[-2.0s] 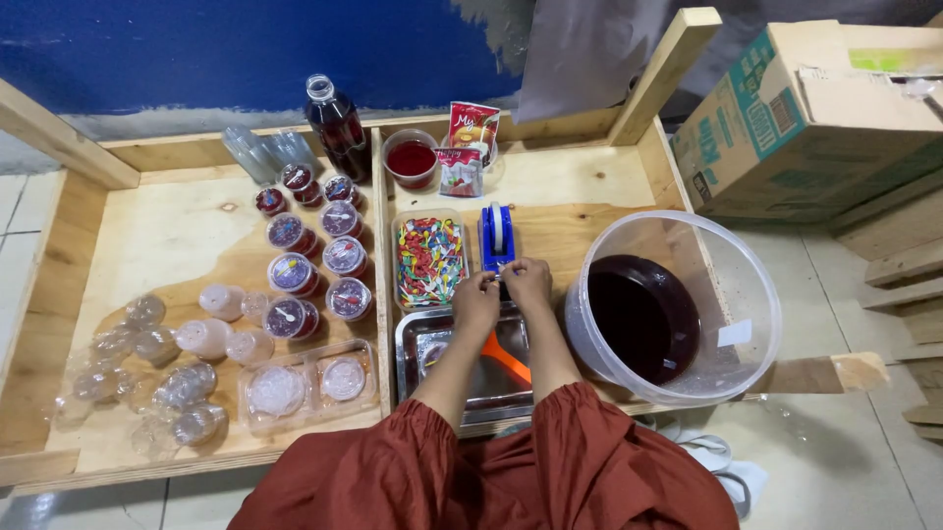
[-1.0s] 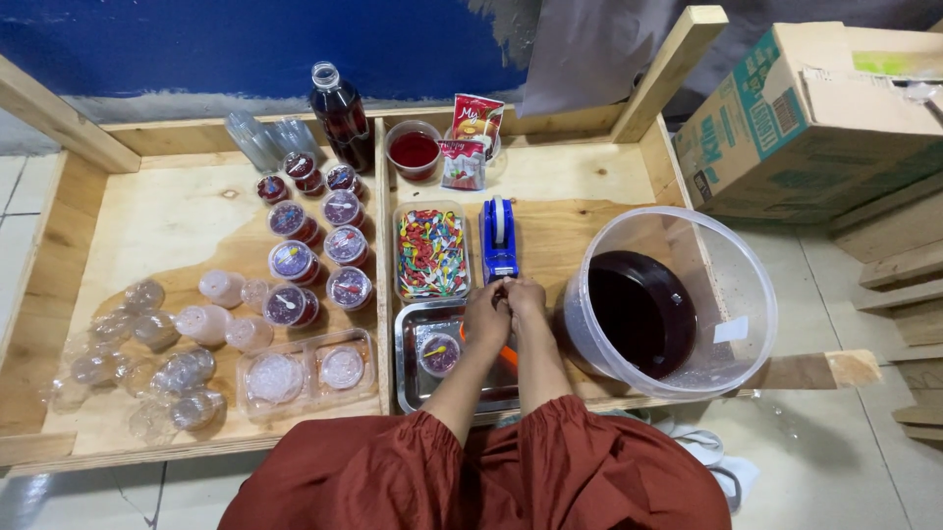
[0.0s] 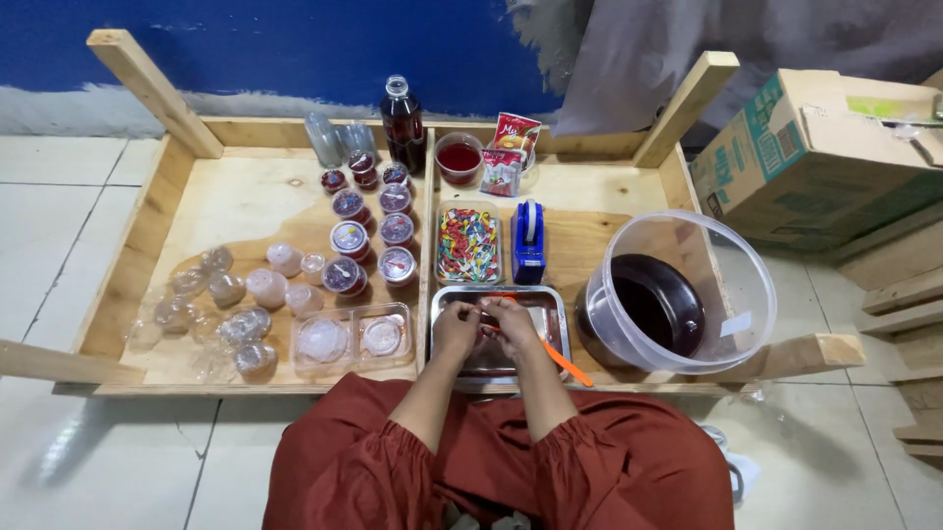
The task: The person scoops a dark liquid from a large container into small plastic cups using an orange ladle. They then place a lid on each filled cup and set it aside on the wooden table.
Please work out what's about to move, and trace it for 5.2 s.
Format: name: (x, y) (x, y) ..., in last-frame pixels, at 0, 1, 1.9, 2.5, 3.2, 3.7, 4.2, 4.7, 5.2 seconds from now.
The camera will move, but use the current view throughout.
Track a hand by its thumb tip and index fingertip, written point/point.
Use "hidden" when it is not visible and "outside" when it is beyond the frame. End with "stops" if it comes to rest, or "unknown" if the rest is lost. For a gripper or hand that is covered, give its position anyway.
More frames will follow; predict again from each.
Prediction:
left hand: (480, 312)/(478, 311) (471, 338)/(473, 338) (473, 344)/(474, 344) (450, 337)/(449, 330) (458, 327)/(450, 323) (457, 328)/(452, 317) (457, 326)/(453, 314) (453, 327)/(449, 319) (460, 334)/(454, 335)
right hand: (481, 302)/(482, 301) (479, 324)/(478, 321) (471, 333)/(474, 330) (468, 320)/(470, 314) (461, 321)/(463, 317) (467, 311)/(472, 309) (468, 330)/(484, 306) (479, 329)/(489, 322) (481, 326)/(487, 321)

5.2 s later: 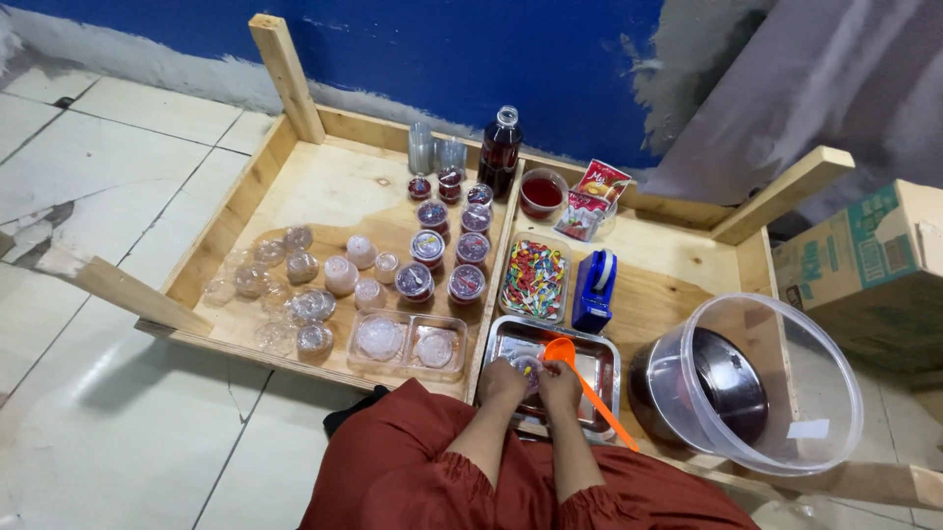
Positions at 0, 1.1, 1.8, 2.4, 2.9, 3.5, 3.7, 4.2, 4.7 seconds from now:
filled lidded cup with yellow spoon: (526, 370) (536, 363) (435, 243) (388, 201) (391, 219) (399, 225) stops
small clear plastic cup: (386, 266) (386, 266) (386, 266) (386, 266) (386, 266) (386, 266) (386, 266) (381, 251) (375, 229)
left hand: (519, 374)/(510, 373) (518, 363)/(520, 354) (416, 244)/(419, 235) (373, 209)/(373, 202) (383, 223)/(382, 222) (387, 222)/(383, 227) (385, 219)/(376, 220) (370, 259)/(370, 253) (369, 222)/(365, 211)
right hand: (537, 370)/(543, 365) (545, 355)/(543, 358) (447, 234)/(449, 233) (395, 194)/(394, 194) (392, 205)/(390, 205) (401, 206)/(400, 207) (399, 204)/(393, 202) (385, 254)/(384, 260) (388, 234)/(376, 221)

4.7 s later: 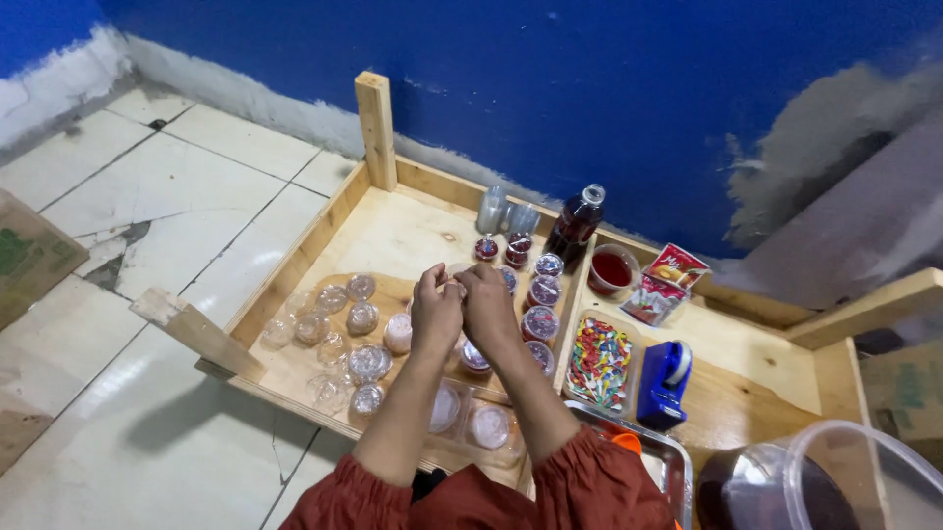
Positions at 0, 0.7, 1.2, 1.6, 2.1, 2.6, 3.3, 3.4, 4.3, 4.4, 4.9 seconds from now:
orange ladle: (628, 445) (628, 445) (634, 440) (640, 439) (709, 457) outside (847, 468) (844, 471) (813, 494) (813, 485) (836, 459)
small clear plastic cup: (454, 290) (590, 457) (571, 444) (579, 447) (576, 441) (590, 442) (637, 457) (639, 458) (628, 450) stops
left hand: (453, 285)/(445, 268) (606, 439)/(565, 415) (615, 454)/(565, 418) (616, 457)/(569, 418) (615, 456)/(566, 416) (628, 459)/(583, 415) (678, 485)/(626, 425) (682, 486)/(629, 424) (666, 480)/(619, 420) stops
right hand: (465, 296)/(452, 279) (619, 489)/(606, 486) (687, 484)/(681, 482) (710, 490)/(698, 480) (818, 484)/(805, 479) outside (869, 481)/(871, 472) (859, 483)/(860, 474) (851, 496)/(841, 489) (864, 498)/(852, 484) (857, 494)/(850, 475)

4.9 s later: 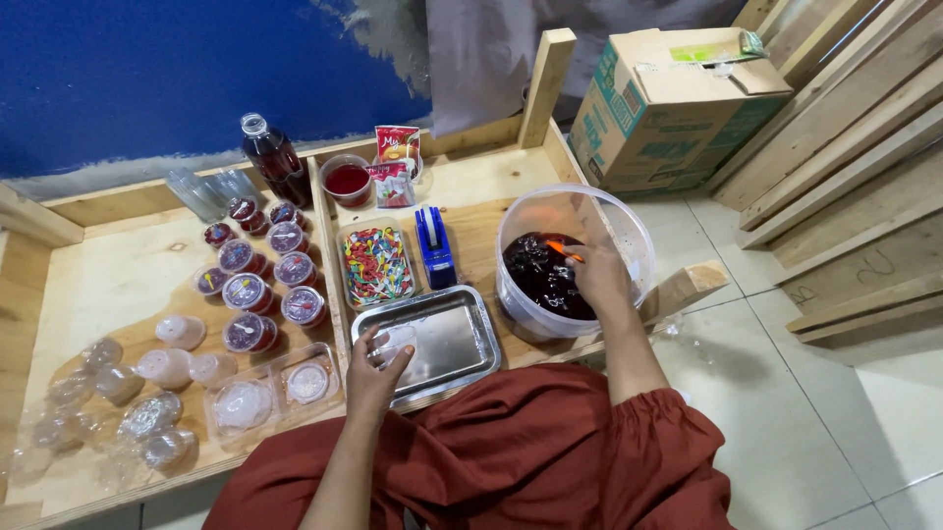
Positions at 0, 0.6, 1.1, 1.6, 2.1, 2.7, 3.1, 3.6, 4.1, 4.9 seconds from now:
orange ladle: (560, 249) (567, 282) (539, 256) (579, 251) (560, 283) (576, 244) (574, 264) (560, 288) (586, 268) (553, 287)
right hand: (566, 267)/(559, 257) (561, 270)/(565, 273) (554, 255)/(555, 245) (579, 258)/(578, 253) (566, 267)/(566, 269) (581, 248)/(584, 242) (572, 266)/(571, 259) (562, 272)/(559, 273) (586, 262)/(586, 262) (555, 275)/(552, 276)

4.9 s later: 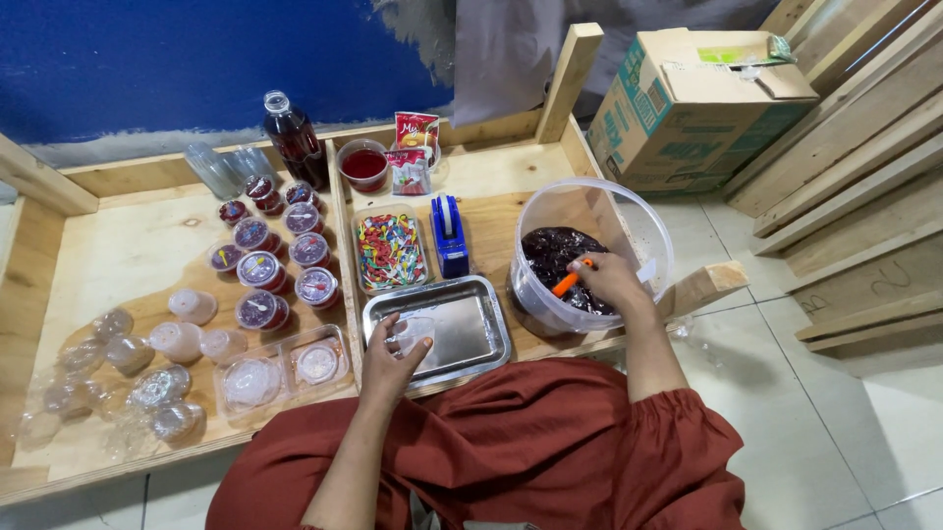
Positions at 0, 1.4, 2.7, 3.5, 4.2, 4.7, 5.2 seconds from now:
orange ladle: (569, 280) (578, 287) (593, 244) (622, 245) (522, 264) (465, 288) (476, 279)
right hand: (572, 268)/(568, 269) (576, 276)/(576, 277) (617, 233)/(617, 234) (699, 241)/(683, 246) (595, 244)/(582, 254) (508, 280)/(500, 285) (546, 262)/(529, 265)

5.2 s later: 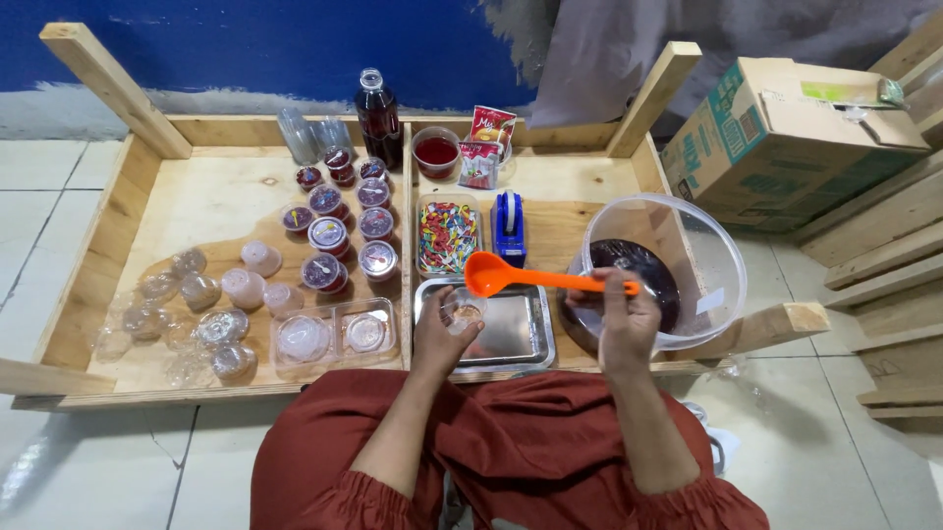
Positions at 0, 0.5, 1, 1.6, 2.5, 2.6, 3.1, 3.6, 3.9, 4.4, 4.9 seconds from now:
orange ladle: (545, 278) (686, 262) (656, 277) (666, 258) (526, 283) (546, 273) (684, 260) (649, 280) (649, 288) (685, 267) (581, 274)
small clear plastic cup: (463, 314) (464, 311) (468, 310) (465, 309) (459, 309) (462, 309) (478, 315) (482, 318) (480, 318) (475, 315) (468, 314)
left hand: (483, 325)/(451, 286) (482, 319)/(452, 292) (486, 326)/(456, 284) (483, 325)/(451, 286) (479, 326)/(446, 287) (480, 326)/(448, 286) (485, 338)/(475, 290) (492, 339)/(474, 291) (494, 339)/(468, 290) (493, 332)/(463, 294) (486, 334)/(453, 292)
right hand: (621, 273)/(602, 273) (756, 271)/(742, 269) (686, 266)/(680, 270) (760, 279)/(734, 278) (584, 299)/(561, 296) (625, 284)/(599, 281) (739, 273)/(725, 268) (694, 274)/(684, 275) (679, 273)/(671, 279) (759, 276)/(742, 277) (659, 276)/(634, 285)

